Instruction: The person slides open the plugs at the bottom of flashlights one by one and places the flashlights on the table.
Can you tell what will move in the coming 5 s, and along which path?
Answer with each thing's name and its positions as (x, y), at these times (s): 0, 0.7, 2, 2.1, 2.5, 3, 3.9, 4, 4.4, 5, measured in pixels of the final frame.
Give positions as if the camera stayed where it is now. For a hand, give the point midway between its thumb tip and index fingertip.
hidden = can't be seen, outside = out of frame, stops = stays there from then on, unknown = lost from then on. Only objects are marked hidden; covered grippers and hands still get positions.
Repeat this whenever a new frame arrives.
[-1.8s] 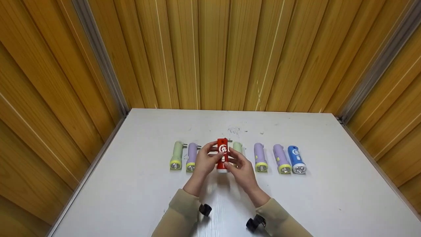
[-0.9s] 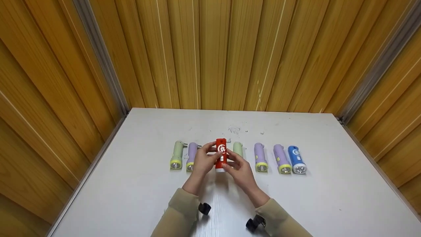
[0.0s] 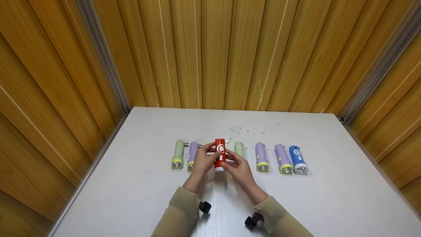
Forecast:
red flashlight: (220, 155) (218, 155) (213, 155) (212, 155) stops
left hand: (222, 149) (219, 150) (216, 158) (216, 159) (216, 162) stops
right hand: (226, 158) (225, 157) (218, 155) (217, 156) (216, 157) (214, 158) (214, 158) (214, 158) (215, 158) (220, 153)

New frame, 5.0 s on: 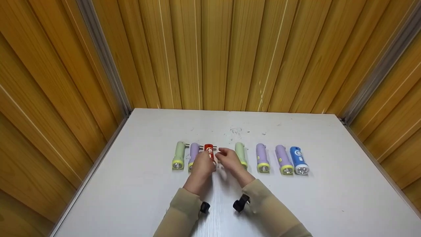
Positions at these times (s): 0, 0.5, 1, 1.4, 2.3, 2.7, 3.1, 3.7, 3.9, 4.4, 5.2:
left hand: (215, 163) (220, 152) (234, 151) (238, 152) (241, 156) (240, 157) (239, 157) stops
right hand: (221, 154) (231, 150) (243, 147) (248, 149) (248, 154) (247, 156) (245, 156) stops

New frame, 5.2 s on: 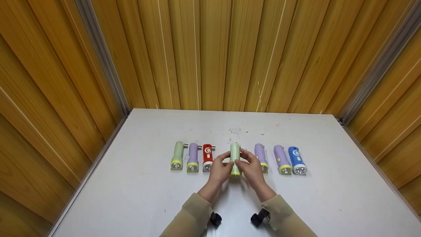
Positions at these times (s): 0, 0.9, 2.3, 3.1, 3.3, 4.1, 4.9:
light green flashlight: (236, 159) (235, 159) (235, 159) (230, 161) (229, 163) stops
left hand: (236, 159) (237, 158) (235, 157) (231, 152) stops
right hand: (241, 157) (240, 156) (240, 156) (235, 158) (234, 159) stops

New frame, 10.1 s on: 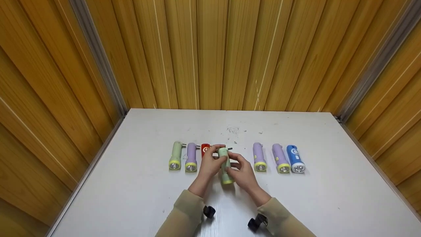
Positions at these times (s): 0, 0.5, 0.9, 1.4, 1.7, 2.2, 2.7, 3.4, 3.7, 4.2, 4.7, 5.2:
light green flashlight: (225, 165) (226, 164) (228, 162) (230, 160) (229, 159) (227, 157) (224, 156) stops

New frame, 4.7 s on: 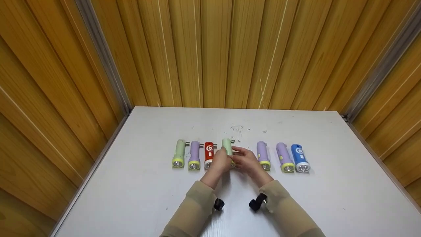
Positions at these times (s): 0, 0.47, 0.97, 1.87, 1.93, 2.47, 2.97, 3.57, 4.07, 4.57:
left hand: (231, 156) (234, 161) (234, 159) (232, 156) (232, 156) (237, 147) (250, 149) (259, 155) (261, 156) (265, 157)
right hand: (234, 155) (233, 156) (234, 157) (238, 155) (239, 155) (246, 150) (259, 146) (272, 148) (272, 152) (270, 154)

